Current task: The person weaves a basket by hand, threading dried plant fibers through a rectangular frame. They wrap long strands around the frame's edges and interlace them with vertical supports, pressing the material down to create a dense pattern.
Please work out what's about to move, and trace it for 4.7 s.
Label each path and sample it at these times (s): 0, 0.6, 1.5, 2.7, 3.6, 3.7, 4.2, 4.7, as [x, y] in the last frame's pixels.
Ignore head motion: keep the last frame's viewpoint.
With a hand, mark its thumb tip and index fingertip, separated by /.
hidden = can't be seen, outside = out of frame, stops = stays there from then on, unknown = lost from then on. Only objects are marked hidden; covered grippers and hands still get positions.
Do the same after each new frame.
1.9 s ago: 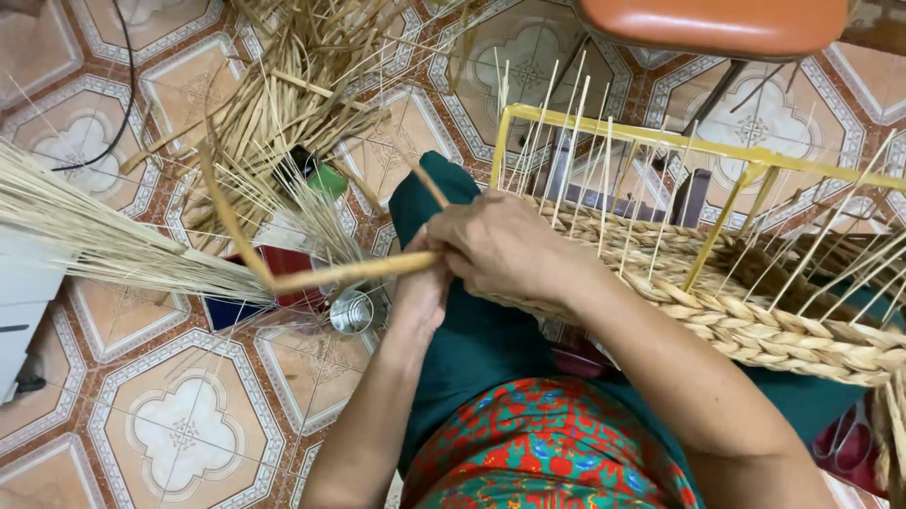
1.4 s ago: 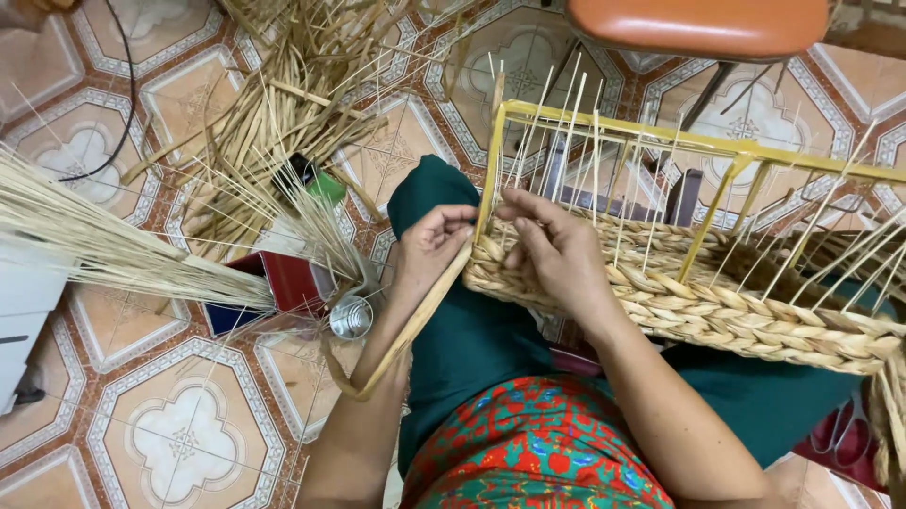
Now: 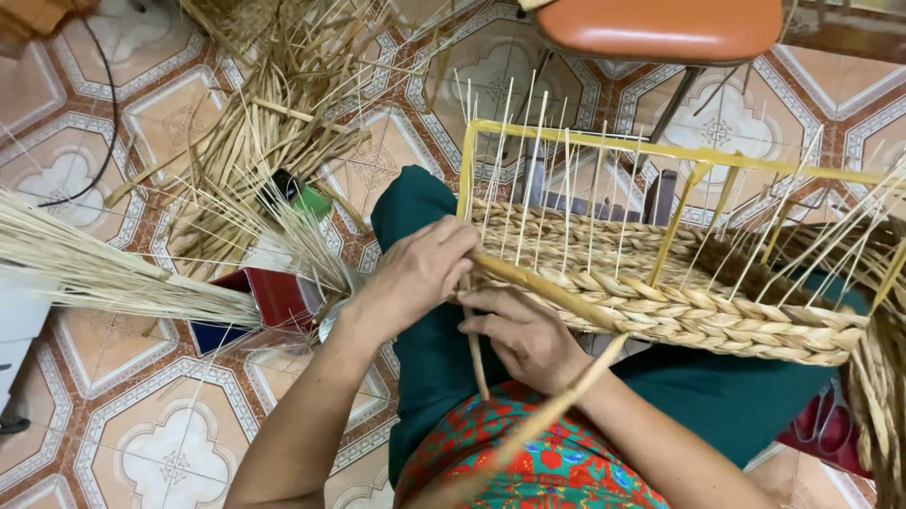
long thick dried fiber strand: [616, 336] [619, 223] [519, 254] hidden [602, 327] [610, 332] [599, 280] [619, 299]
short dried fiber strand: [476, 353] [478, 337] [488, 353] [532, 232] [545, 269] [545, 265] [540, 281] [535, 299]
left hand: [469, 264]/[474, 246] [480, 249]/[479, 243] [498, 259]/[497, 250] [486, 251]/[495, 240] [497, 242]/[510, 238] [487, 232]/[489, 216] [509, 267]/[510, 255] [490, 254]/[498, 242]
right hand: [491, 327]/[467, 325] [486, 305]/[487, 292] [535, 257]/[544, 250] [543, 253]/[532, 238] [575, 289]/[582, 272] [590, 294]/[601, 270] [600, 308]/[590, 280] [562, 220]/[560, 220]

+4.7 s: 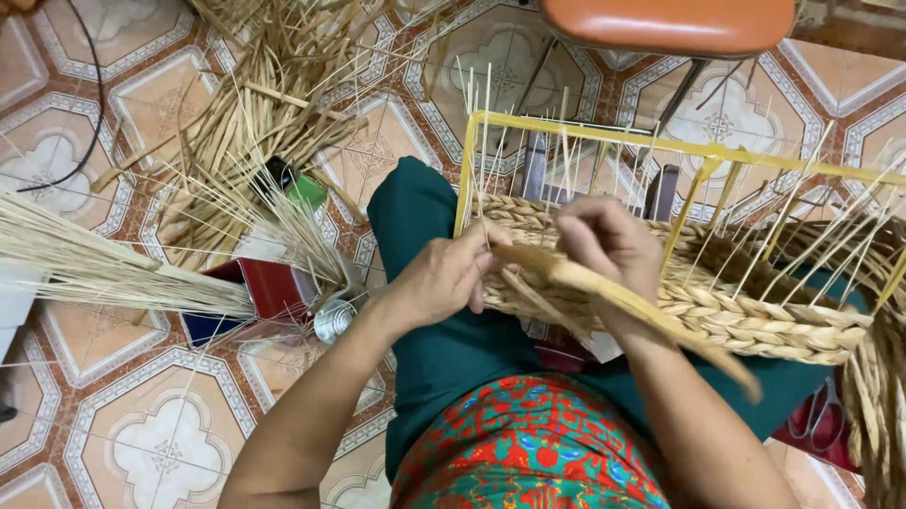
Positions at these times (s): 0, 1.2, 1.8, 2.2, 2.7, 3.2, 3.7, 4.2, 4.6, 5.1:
woven basket with yellow rectangular frame: [665, 254] [664, 248] [662, 259] [658, 256] [638, 268] [626, 260] [624, 256] [672, 251] stops
long thick dried fiber strand: [623, 301] [568, 282] [573, 298] [577, 308] [666, 365] stops
split dried fiber strand: hidden hidden hidden hidden hidden [828, 398] outside outside [780, 437] [690, 363]
left hand: [494, 254]/[502, 242] [539, 281]/[546, 258] [550, 263]/[548, 252] [551, 252]/[558, 249] [440, 231]/[439, 219] [433, 232]/[427, 217] [432, 231]/[428, 215] [616, 346]/[631, 332] [801, 451]/[829, 406] [698, 325]/[717, 311]
right hand: [567, 221]/[565, 220] [589, 295]/[587, 277] [561, 283]/[562, 272] [579, 289]/[593, 285] outside [853, 430]/[862, 433] outside outside [790, 463]/[815, 463] [761, 416]/[726, 390]

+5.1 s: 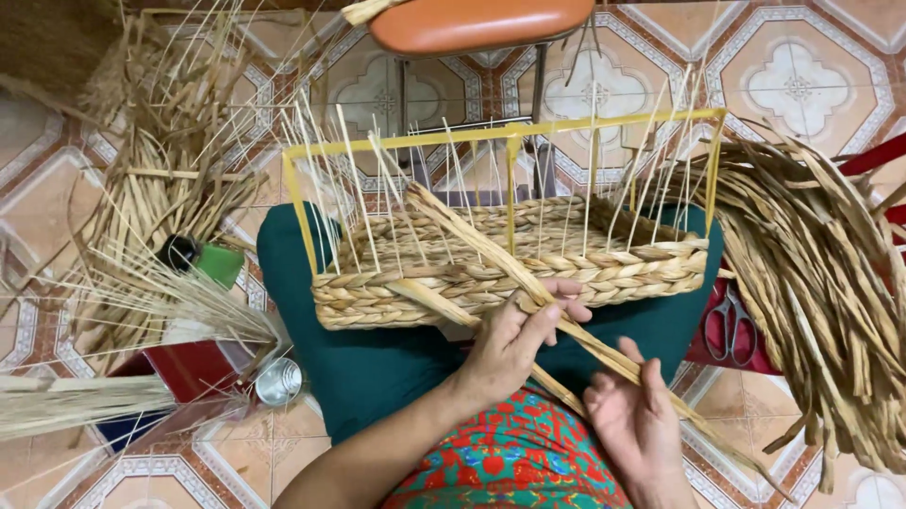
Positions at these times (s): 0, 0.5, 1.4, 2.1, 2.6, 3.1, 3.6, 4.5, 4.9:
long thick dried fiber strand: [467, 320] [467, 320] [467, 320] [467, 320] [467, 320] [369, 309] [523, 191] [496, 281] [555, 282]
split dried fiber strand: [580, 335] [567, 340] [511, 310] [473, 285] [570, 322] [572, 330] [588, 350] [542, 369] [478, 292]
left hand: [554, 304]/[572, 285] [577, 375]/[585, 367] [496, 330]/[507, 278] [399, 275]/[391, 252] [392, 303]/[383, 296] [403, 262]/[389, 251] [435, 278]/[422, 269] [439, 277]/[442, 267] [435, 257]/[425, 248]
right hand: [656, 364]/[622, 349] [558, 298]/[544, 257] [518, 324]/[524, 294] [484, 295]/[480, 271] [421, 288]/[418, 254] [438, 310]/[448, 295] [459, 295]/[454, 276] [530, 284]/[544, 271] [467, 314]/[469, 283]

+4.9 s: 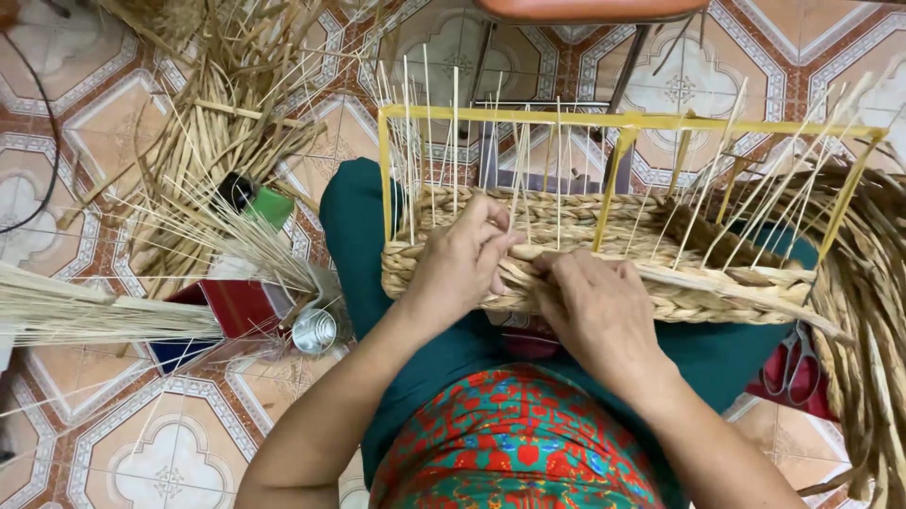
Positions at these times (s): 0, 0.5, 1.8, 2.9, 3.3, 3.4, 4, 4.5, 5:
long thick dried fiber strand: [694, 283] [730, 267] [656, 263] [558, 304] [647, 294] [667, 193] [765, 268] [652, 269] [702, 281]
split dried fiber strand: [545, 276] [699, 327] [648, 212] [644, 285] [634, 269] [628, 273] [594, 296] [637, 338] [636, 299]
left hand: [516, 233]/[504, 223] [533, 280]/[538, 270] [515, 255]/[522, 231] [537, 258]/[537, 232] [583, 284]/[581, 269] [566, 260]/[551, 253] [569, 257]/[566, 252] [559, 243]/[565, 225] [591, 264]/[608, 239]
right hand: [534, 296]/[544, 266] [546, 279]/[555, 256] [570, 233]/[571, 225] [579, 337]/[594, 321] [638, 286]/[631, 262] [622, 298]/[628, 278] [600, 283]/[606, 266] [656, 288]/[682, 279] [686, 323]/[666, 288]

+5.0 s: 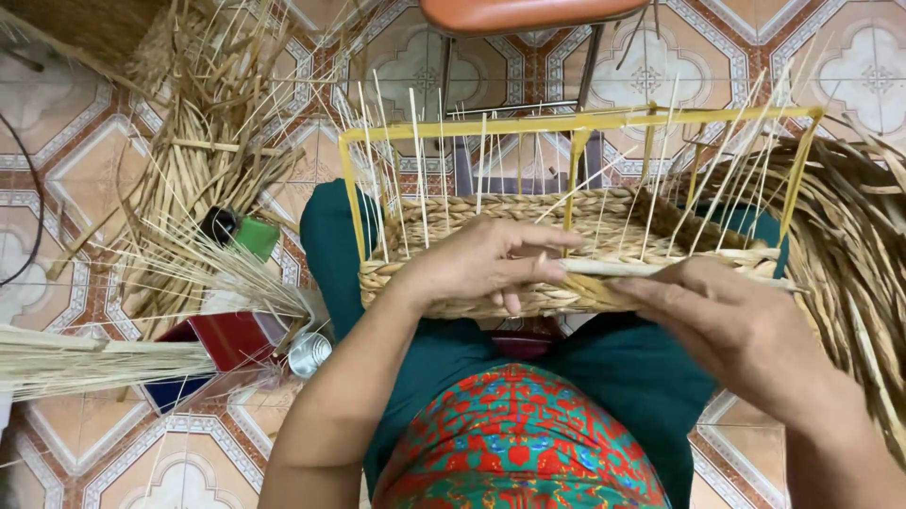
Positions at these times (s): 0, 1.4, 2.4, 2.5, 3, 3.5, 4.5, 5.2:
woven basket with yellow rectangular frame: [571, 226] [570, 237] [563, 229] [563, 229] [558, 237] [567, 232] [563, 223] [546, 234]
long thick dried fiber strand: [651, 270] [598, 308] [598, 308] [598, 308] [598, 308] [598, 308] [598, 308] [636, 342]
split dried fiber strand: [602, 293] [549, 177] [570, 211] [581, 216] [578, 228] [595, 227] [707, 288] [690, 324]
left hand: [556, 263]/[572, 237] [561, 258]/[555, 269] [363, 235]/[357, 206] [365, 239]/[356, 209] [359, 247]/[337, 220] [532, 229]/[520, 238] [355, 246]/[357, 221] [356, 243]/[335, 215]
right hand: [651, 312]/[627, 279] [610, 237]/[609, 224] [692, 284]/[677, 275] [672, 271]/[666, 246] [606, 241]/[626, 240] [633, 240]/[651, 245] [798, 287]/[785, 284] [749, 380]/[715, 370]

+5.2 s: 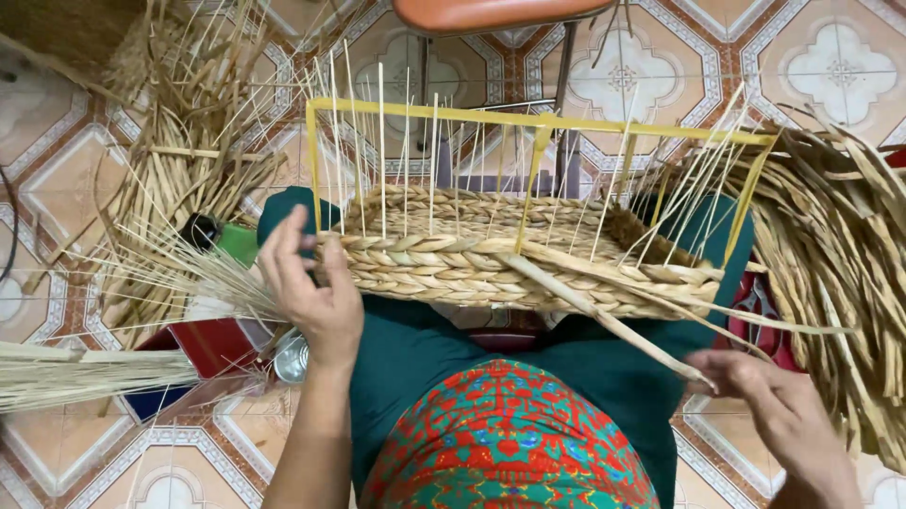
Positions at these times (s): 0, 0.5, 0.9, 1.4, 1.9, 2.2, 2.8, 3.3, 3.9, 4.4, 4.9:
long thick dried fiber strand: [612, 322] [685, 265] [584, 165] [617, 266] [601, 264] [605, 259] [588, 291] [648, 335] [671, 246] [656, 259] [659, 282]
split dried fiber strand: [679, 301] [679, 301] [547, 285] [605, 335] [611, 285] [684, 227] [725, 246] [622, 283] [635, 311] [643, 336] [643, 336]
left hand: [336, 238]/[314, 211] [531, 273]/[540, 248] [527, 250]/[527, 238] [549, 242]/[556, 235] [560, 263]/[568, 253] [569, 252]/[557, 246] [573, 253]/[577, 248] [576, 250]/[580, 249] [590, 270]/[589, 254] [592, 255]/[596, 243] [567, 247]/[562, 235]
right hand: [732, 362]/[699, 354] [764, 304]/[714, 255] [558, 254]/[551, 243] [631, 288]/[638, 273] [639, 300]/[614, 278] [611, 299]/[594, 273] [636, 310]/[622, 301] [646, 300]/[661, 293] [649, 282]/[637, 247] [654, 278]/[663, 236] [657, 328]/[681, 297]

